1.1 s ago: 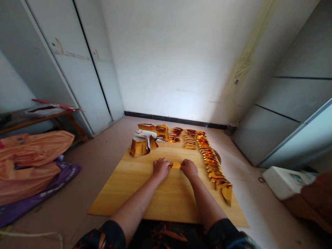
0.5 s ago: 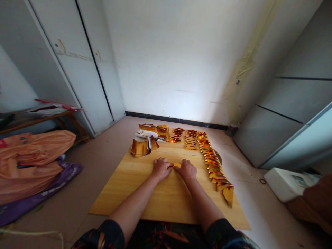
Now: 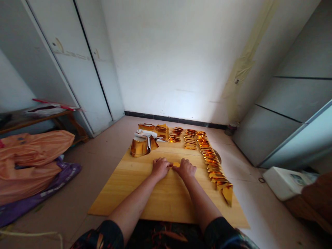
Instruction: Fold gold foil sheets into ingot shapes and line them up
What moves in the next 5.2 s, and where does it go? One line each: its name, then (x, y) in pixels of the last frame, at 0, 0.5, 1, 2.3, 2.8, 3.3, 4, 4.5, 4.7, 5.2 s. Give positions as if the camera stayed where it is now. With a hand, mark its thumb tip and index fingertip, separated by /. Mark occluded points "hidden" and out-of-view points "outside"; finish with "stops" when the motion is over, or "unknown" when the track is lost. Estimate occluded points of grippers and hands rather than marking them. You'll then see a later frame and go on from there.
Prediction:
right hand: (174, 166)/(182, 163) (185, 166)/(183, 166) (184, 167)/(182, 166) (177, 164)/(178, 166) (177, 165)/(177, 167) (178, 165)/(177, 167) (179, 164)/(179, 167) (180, 165)/(178, 167) stops

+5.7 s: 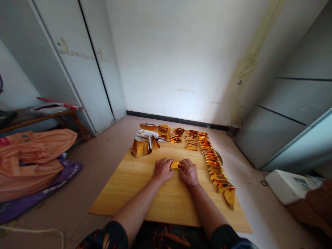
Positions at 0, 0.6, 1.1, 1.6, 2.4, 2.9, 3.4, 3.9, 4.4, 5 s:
gold foil paper ingot: (175, 165) (176, 165) (175, 166) (175, 165) (175, 166) (174, 166) (175, 164) (175, 164) (175, 164) (182, 159)
right hand: (183, 169)/(179, 164) (180, 169)/(178, 169) (179, 165)/(179, 169) (180, 164)/(180, 168) (180, 164)/(180, 169) (179, 166)/(179, 168) (181, 167)/(179, 166) (183, 168)/(180, 165) (185, 166)/(183, 168) (191, 160)/(190, 163)

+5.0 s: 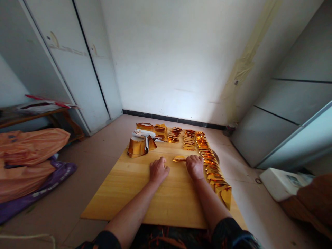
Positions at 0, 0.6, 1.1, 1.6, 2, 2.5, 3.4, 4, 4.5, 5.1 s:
gold foil paper ingot: (179, 159) (189, 153) stops
left hand: (166, 167)/(165, 162) (166, 167)/(166, 162) (165, 168)/(166, 163) (165, 168)/(166, 163) (165, 168)/(166, 163) (165, 168)/(166, 163) (144, 152)/(143, 147) (145, 153)/(146, 153) (148, 152)/(146, 149) (145, 154)/(144, 155)
right hand: (188, 160)/(187, 162) (196, 153)/(195, 155) (196, 151)/(195, 152) (194, 152)/(194, 152) (189, 152)/(192, 151) (187, 151)/(192, 150) (170, 167)/(171, 169) stops

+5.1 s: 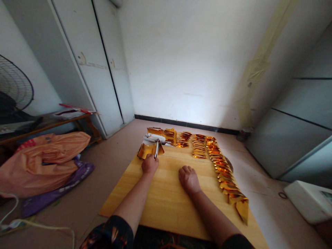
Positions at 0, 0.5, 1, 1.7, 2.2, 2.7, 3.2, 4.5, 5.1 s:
gold foil sheet with white back: (148, 151) (149, 150) (160, 156) (179, 165) (181, 171) (181, 173) (182, 173) (181, 168) (180, 169)
right hand: (181, 172)/(181, 175) (181, 172)/(181, 174) (181, 172)/(181, 175) (187, 162)/(187, 159) (186, 166)/(185, 158) (183, 166)/(183, 169) (185, 171)/(183, 166) (188, 167)/(187, 164) (187, 165)/(186, 164)

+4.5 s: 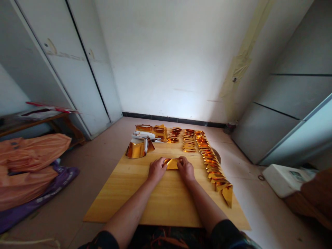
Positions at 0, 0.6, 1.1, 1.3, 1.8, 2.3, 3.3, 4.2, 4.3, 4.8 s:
right hand: (179, 162)/(177, 159) (177, 160)/(177, 159) (178, 159)/(177, 159) (178, 159)/(177, 159) (178, 159)/(178, 159) (176, 164)/(175, 164) (183, 168)/(176, 164) (178, 169)/(175, 166) (178, 167)/(175, 167) (177, 161)/(176, 162)

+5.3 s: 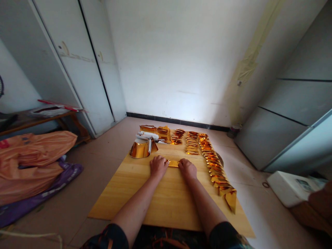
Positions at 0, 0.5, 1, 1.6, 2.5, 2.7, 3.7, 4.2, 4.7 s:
gold foil sheet with white back: (173, 164) (173, 164) (173, 165) (172, 164) (174, 164) (173, 165) (173, 160) (171, 157) (172, 157)
left hand: (168, 162)/(165, 164) (167, 163)/(165, 164) (167, 164)/(166, 161) (170, 165)/(167, 165) (165, 165)/(167, 165) (164, 166)/(167, 165) (165, 166)/(167, 159) (165, 162)/(163, 155) (165, 165)/(167, 155)

